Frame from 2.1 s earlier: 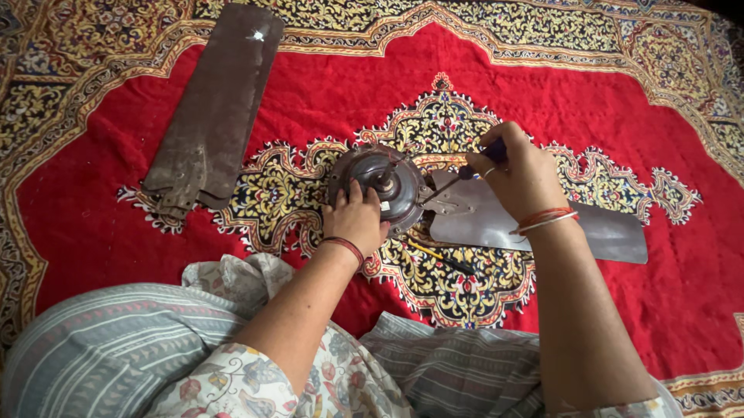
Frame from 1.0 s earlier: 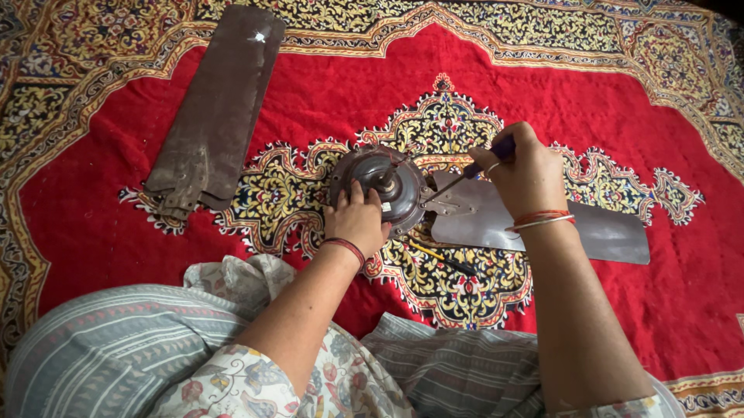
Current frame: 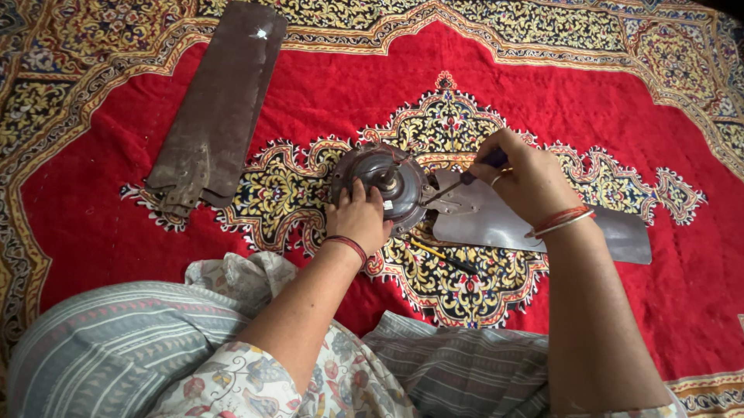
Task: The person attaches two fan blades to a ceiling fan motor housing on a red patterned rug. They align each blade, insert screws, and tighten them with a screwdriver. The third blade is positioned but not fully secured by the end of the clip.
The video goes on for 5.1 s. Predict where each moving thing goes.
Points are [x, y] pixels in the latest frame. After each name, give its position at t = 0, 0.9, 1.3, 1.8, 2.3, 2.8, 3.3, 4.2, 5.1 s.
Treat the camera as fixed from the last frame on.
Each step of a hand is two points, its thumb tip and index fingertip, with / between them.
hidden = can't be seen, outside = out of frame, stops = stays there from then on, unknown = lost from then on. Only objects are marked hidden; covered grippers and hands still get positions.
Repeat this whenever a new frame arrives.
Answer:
blue-handled screwdriver: [467, 176] [470, 176] [467, 175] [467, 171] [461, 206] [458, 224] [460, 229] [460, 233] [470, 215]
brown fan blade with white mark: [220, 106] [220, 106] [220, 106] [220, 106] [220, 106] [220, 106] [210, 90] [225, 60] [292, 44]
left hand: [389, 224]/[373, 187] [387, 226]/[373, 187] [387, 225]/[372, 187] [388, 226]/[373, 187] [391, 235]/[375, 191] [276, 158]/[258, 147] [174, 137]/[143, 130] [189, 91]/[184, 106] [273, 90]/[277, 100]
right hand: [477, 172]/[484, 158] [483, 168]/[496, 150] [481, 169]/[490, 145] [473, 166]/[486, 144] [518, 194]/[516, 191] [468, 245]/[472, 232] [457, 246]/[469, 240] [452, 235]/[466, 232] [399, 182]/[400, 169]

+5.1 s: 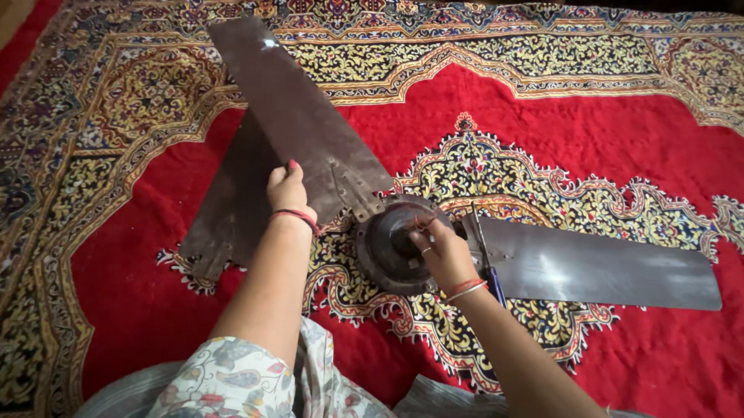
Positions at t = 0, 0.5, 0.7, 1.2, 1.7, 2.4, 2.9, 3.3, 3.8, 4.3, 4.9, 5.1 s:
blue-handled screwdriver: [489, 267] [489, 267] [484, 247] [499, 261] [497, 269] [535, 276] [501, 256] [425, 250] [412, 244] [458, 243] [454, 239] [454, 236]
brown fan blade with white mark: [301, 122] [297, 131] [286, 138] [309, 158] [318, 166] [316, 187] [297, 186] [286, 185] [283, 186] [281, 183] [287, 185] [289, 185]
round fan motor housing: [403, 244] [400, 246] [404, 245] [404, 245] [410, 246] [447, 274] [454, 279] [444, 280] stops
brown fan blade: [593, 267] [593, 267] [593, 267] [587, 271] [573, 239] [591, 229] [606, 233] [584, 235] [575, 227] [578, 223] [586, 221] [587, 222]
left hand: [293, 159]/[297, 166] [307, 165]/[308, 162] [310, 167]/[302, 161] [344, 189]/[334, 187] [359, 203]/[355, 205] [357, 225]/[354, 220] [335, 232]/[331, 232] [385, 228]/[386, 223] [406, 243]/[401, 240] [408, 243]/[400, 239] [408, 242]/[397, 238] [405, 247]/[403, 239]
right hand: [413, 237]/[414, 225] [402, 250]/[418, 224] [465, 246]/[476, 239] [493, 272]/[509, 269] [494, 262]/[485, 271] [531, 268]/[522, 273] [491, 235]/[500, 234] [416, 258]/[430, 246] [407, 262]/[420, 247] [449, 255]/[462, 240] [444, 253]/[459, 247] [444, 252]/[461, 249]

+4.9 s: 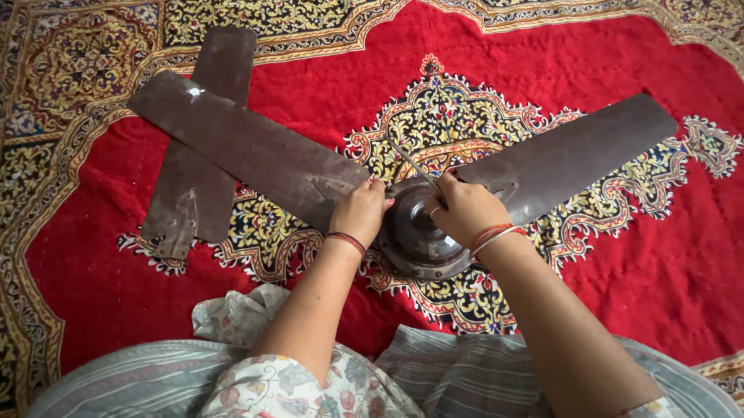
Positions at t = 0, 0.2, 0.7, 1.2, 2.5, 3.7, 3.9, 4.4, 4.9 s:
brown fan blade with white mark: [253, 149] [255, 148] [249, 146] [255, 149] [255, 149] [266, 142] [277, 137] stops
brown fan blade: [570, 157] [571, 157] [571, 156] [573, 156] [586, 165] [580, 155] stops
left hand: [390, 197]/[379, 194] [387, 203]/[385, 194] [380, 192]/[376, 201] [379, 165]/[384, 172] [359, 252]/[351, 254] [313, 185]/[299, 174] [318, 188]/[305, 177] [320, 187]/[307, 180] [320, 187]/[312, 180]

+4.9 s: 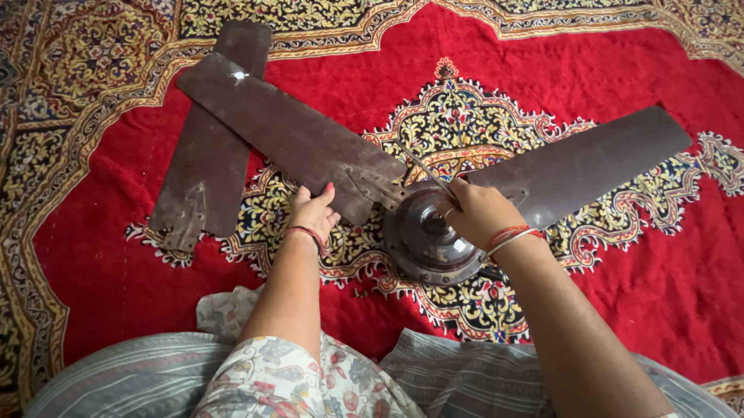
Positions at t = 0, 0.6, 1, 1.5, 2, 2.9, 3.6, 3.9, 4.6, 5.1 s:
blue-handled screwdriver: [449, 193] [416, 268] [386, 294] [396, 311] stops
brown fan blade with white mark: [294, 135] [293, 138] [288, 137] [291, 138] [298, 135] [286, 143] stops
left hand: [332, 186]/[324, 179] [334, 188]/[323, 181] [333, 187]/[321, 180] [336, 189]/[325, 181] [330, 181]/[324, 189] [379, 196]/[372, 196] [347, 201]/[337, 218] stops
right hand: [440, 205]/[454, 206] [420, 270]/[420, 272] [383, 286]/[393, 277] [365, 299]/[351, 285] [382, 228]/[387, 217] [410, 191]/[409, 175] [418, 196]/[412, 189] stops

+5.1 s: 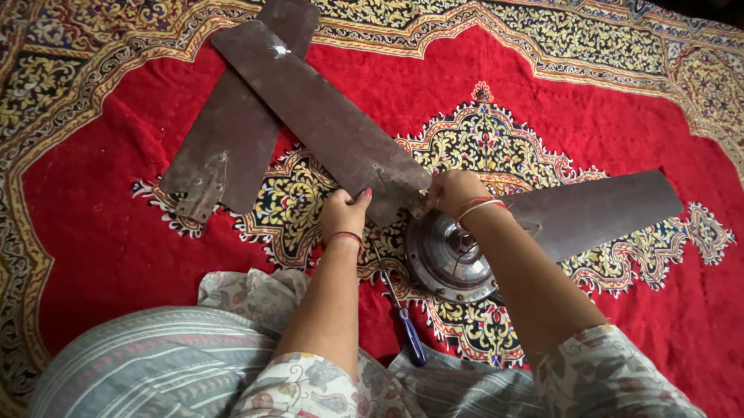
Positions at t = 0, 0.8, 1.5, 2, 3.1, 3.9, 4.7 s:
left hand: [371, 192]/[353, 211] [372, 192]/[354, 210] [373, 192]/[354, 209] [372, 191]/[353, 209] [350, 156]/[335, 157] [363, 198]/[356, 208] [363, 198]/[354, 208]
right hand: [436, 202]/[434, 198] [429, 196]/[438, 197] [427, 199]/[442, 200] [424, 203]/[438, 196] [422, 196]/[413, 184] [425, 215]/[417, 209] [413, 222]/[421, 211]

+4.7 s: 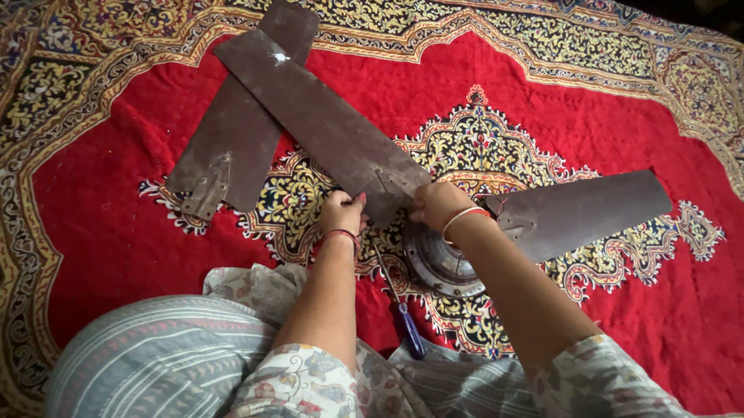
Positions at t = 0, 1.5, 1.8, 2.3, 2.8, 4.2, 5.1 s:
left hand: [365, 195]/[356, 204] [364, 193]/[354, 201] [361, 193]/[352, 201] [369, 185]/[360, 188] [368, 187]/[360, 194] [371, 186]/[361, 194] [363, 190]/[355, 197]
right hand: [415, 218]/[423, 207] [593, 251]/[564, 245] [551, 208]/[529, 212] [567, 211]/[539, 220] [545, 227]/[510, 226] [432, 203]/[423, 190] [416, 206]/[421, 196]

